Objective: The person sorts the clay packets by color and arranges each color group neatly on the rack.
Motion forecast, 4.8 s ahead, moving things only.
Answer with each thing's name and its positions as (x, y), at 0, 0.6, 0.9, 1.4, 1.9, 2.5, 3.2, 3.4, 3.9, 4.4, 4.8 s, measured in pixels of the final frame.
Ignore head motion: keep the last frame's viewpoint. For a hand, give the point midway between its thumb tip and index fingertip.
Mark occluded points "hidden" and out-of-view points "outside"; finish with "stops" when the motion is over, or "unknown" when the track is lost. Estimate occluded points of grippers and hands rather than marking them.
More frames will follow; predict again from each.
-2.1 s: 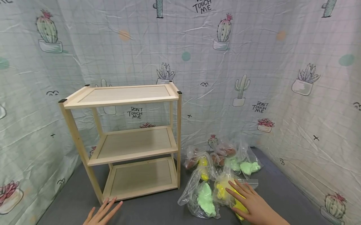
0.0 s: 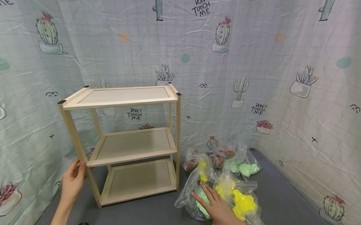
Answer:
clear bag of green clay: (197, 198) (194, 195) (191, 194) (191, 194) (189, 195) (189, 195) (199, 162) (207, 148) (211, 108) (188, 77) (164, 61)
right hand: (194, 210) (189, 214) (188, 211) (189, 208) (190, 210) (191, 206) (201, 173) (208, 158) (212, 121) (192, 93) (169, 78)

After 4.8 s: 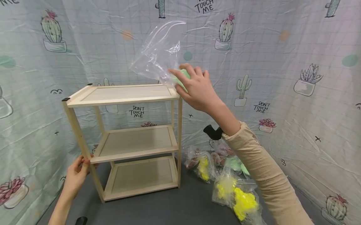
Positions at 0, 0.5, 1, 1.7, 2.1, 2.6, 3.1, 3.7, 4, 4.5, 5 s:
clear bag of green clay: (165, 60) (144, 66) (137, 77) (142, 82) (140, 82) (121, 81) (99, 82) (79, 81) (76, 80) stops
right hand: (170, 77) (156, 82) (149, 87) (158, 96) (157, 97) (141, 100) (121, 103) (102, 102) (99, 104) (126, 112) (173, 143)

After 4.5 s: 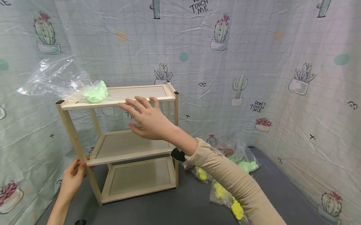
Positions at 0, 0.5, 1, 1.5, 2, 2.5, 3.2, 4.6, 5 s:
right hand: (122, 115) (170, 145) (199, 154) (233, 155) (251, 155) (251, 159) (249, 168) (253, 175) (256, 172)

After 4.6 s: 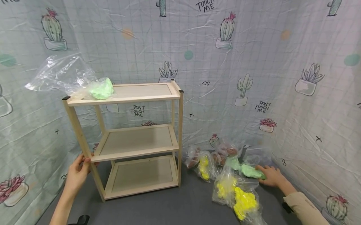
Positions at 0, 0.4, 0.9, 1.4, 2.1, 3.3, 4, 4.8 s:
clear bag of green clay: (253, 166) (254, 164) (254, 160) (253, 154) (240, 133) (228, 81) (208, 60) (177, 73)
right hand: (256, 176) (259, 173) (260, 170) (259, 164) (246, 144) (228, 96) (201, 73) (168, 91)

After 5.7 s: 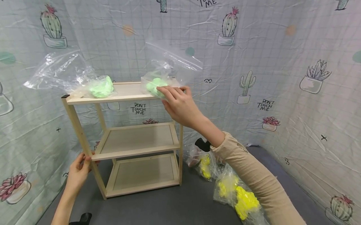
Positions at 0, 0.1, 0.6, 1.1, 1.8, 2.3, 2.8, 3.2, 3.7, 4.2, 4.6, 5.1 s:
clear bag of green clay: (165, 74) (161, 74) (147, 74) (136, 73) stops
right hand: (158, 94) (155, 95) (137, 97) (122, 99) (122, 99) (148, 111) (179, 127) (207, 144) (237, 155) (242, 163) (239, 168) (235, 169)

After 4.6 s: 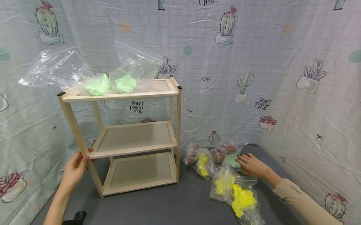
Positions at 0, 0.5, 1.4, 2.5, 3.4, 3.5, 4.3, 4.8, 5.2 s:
clear bag of green clay: (232, 162) (232, 162) (231, 163) (235, 163) (245, 151) (247, 150) (243, 138) (230, 116) (213, 92)
left hand: (88, 151) (88, 152) (89, 153) (88, 152) (89, 152) (89, 152) (89, 152) (87, 151) (76, 146)
right hand: (236, 166) (232, 167) (233, 165) (238, 164) (253, 148) (255, 147) (257, 136) (247, 113) (230, 87)

